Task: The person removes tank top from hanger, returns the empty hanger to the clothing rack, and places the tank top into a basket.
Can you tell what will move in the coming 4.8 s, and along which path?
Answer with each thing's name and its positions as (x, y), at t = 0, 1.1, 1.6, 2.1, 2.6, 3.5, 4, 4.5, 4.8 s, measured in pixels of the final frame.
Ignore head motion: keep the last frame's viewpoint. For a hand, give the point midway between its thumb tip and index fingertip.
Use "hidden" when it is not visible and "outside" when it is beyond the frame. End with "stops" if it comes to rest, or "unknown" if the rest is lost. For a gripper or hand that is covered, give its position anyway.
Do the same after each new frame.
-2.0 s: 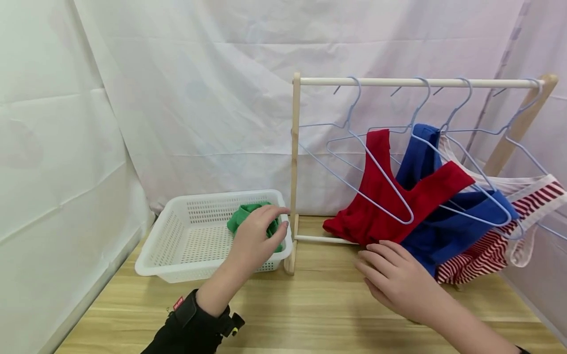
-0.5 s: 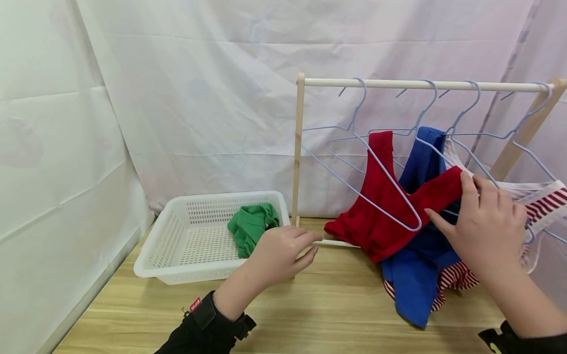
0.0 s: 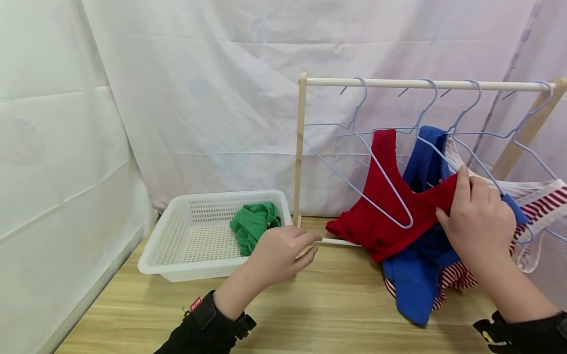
red tank top: (392, 211) (394, 213) (390, 227) (387, 235) (385, 242) (386, 250) (379, 253) (366, 254) (356, 254)
light blue wire hanger: (422, 160) (438, 162) (417, 181) (409, 191) (398, 203) (382, 217) (366, 225) (351, 232) (341, 233)
left hand: (318, 245) (312, 244) (305, 243) (296, 238) (289, 231) (284, 231) (282, 223) (287, 230) (285, 231)
right hand: (455, 189) (467, 207) (450, 224) (447, 235) (442, 243) (434, 256) (420, 262) (406, 263) (396, 260)

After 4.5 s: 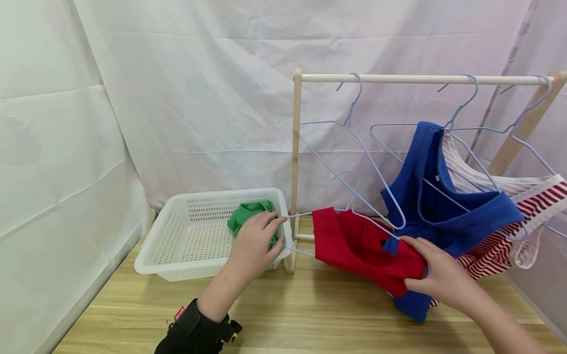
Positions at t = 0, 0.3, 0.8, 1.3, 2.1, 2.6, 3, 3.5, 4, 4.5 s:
red tank top: (363, 252) (353, 252) (341, 249) (333, 244) (326, 245) (323, 238) (323, 232) (325, 235) (326, 238) (331, 238)
light blue wire hanger: (348, 230) (338, 231) (323, 230) (319, 225) (325, 228) (326, 221) (329, 216) (334, 220) (338, 221) (351, 221)
left hand: (284, 229) (281, 229) (276, 224) (276, 217) (280, 220) (280, 211) (284, 205) (292, 211) (301, 210) (291, 207)
right hand: (404, 261) (393, 258) (379, 252) (373, 244) (351, 226) (341, 209) (333, 200) (335, 204) (338, 206) (355, 202)

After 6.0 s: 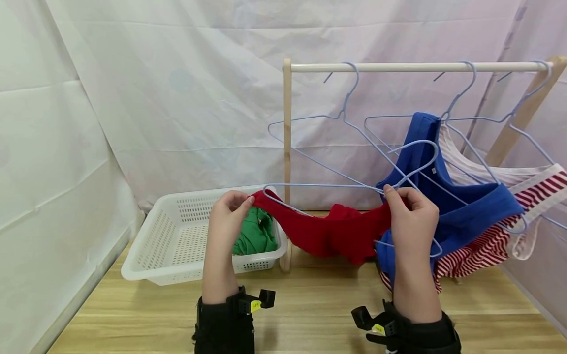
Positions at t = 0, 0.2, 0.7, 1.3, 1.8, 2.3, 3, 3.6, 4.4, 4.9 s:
red tank top: (332, 233) (332, 234) (332, 235) (329, 238) (328, 244) (325, 242) (324, 245) (323, 245) (325, 248) (326, 249)
light blue wire hanger: (379, 206) (377, 208) (360, 217) (339, 224) (329, 226) (322, 225) (307, 224) (292, 217) (282, 216) (280, 214)
left hand: (251, 200) (252, 202) (273, 204) (301, 213) (316, 216) (310, 214) (293, 208) (274, 200) (263, 199) (257, 199)
right hand: (390, 191) (387, 193) (366, 196) (343, 201) (330, 206) (323, 209) (323, 209) (325, 209) (330, 209) (333, 210)

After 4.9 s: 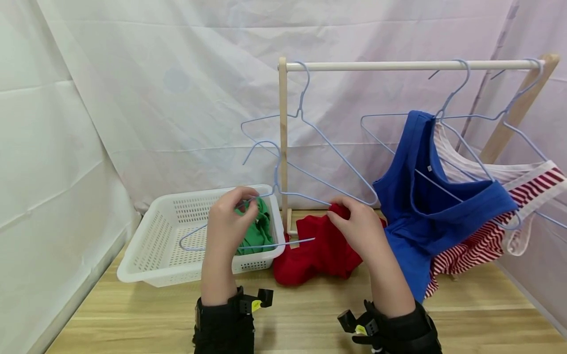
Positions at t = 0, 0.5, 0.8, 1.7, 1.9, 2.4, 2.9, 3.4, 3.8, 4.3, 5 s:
light blue wire hanger: (276, 213) (270, 211) (268, 211) (266, 210) (266, 210) (268, 211) (270, 210) (266, 209) (261, 211) (261, 214) (263, 219)
left hand: (254, 199) (247, 199) (245, 198) (242, 199) (242, 198) (244, 198) (245, 198) (243, 199) stops
right hand: (330, 209) (335, 207) (338, 206) (343, 207) (346, 207) (346, 210) (351, 213) (348, 211) (343, 216) (333, 218) (316, 219)

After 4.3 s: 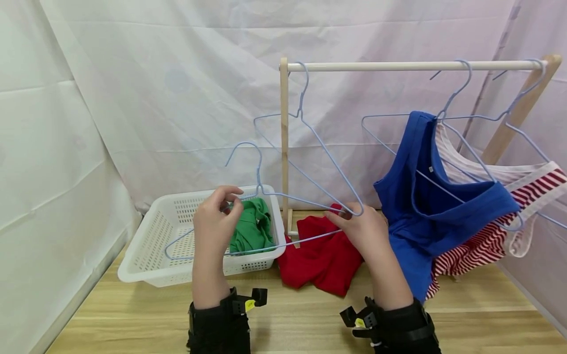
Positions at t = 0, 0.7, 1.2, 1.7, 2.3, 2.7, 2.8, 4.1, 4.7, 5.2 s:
light blue wire hanger: (261, 214) (264, 219) (266, 219) (266, 221) (292, 209) (308, 201) (315, 196) (402, 146) (424, 150) (395, 142)
left hand: (236, 198) (239, 198) (242, 197) (244, 198) (244, 195) (235, 192) (230, 191) (226, 184) (226, 184) (235, 184)
right hand: (333, 219) (317, 219) (325, 218) (330, 223) (362, 211) (379, 204) (384, 201) (447, 183) (468, 186) (433, 181)

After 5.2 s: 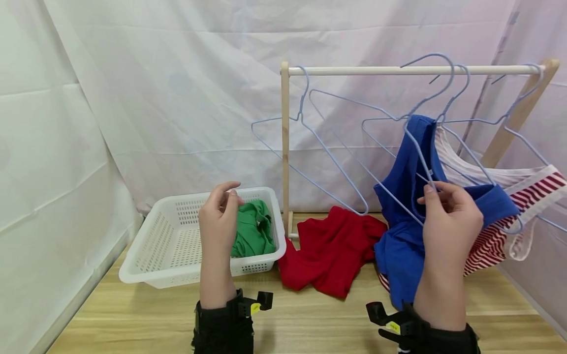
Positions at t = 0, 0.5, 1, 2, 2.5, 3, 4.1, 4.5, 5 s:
light blue wire hanger: (394, 145) (362, 138) (347, 132) (329, 147) (323, 149) stops
left hand: (236, 186) (249, 187) (247, 188) (244, 188) (243, 187) (250, 187) (289, 201) (309, 225) (325, 255)
right hand: (432, 183) (412, 177) (398, 164) (383, 169) (376, 171) (356, 188) (320, 244) (327, 249) (336, 254)

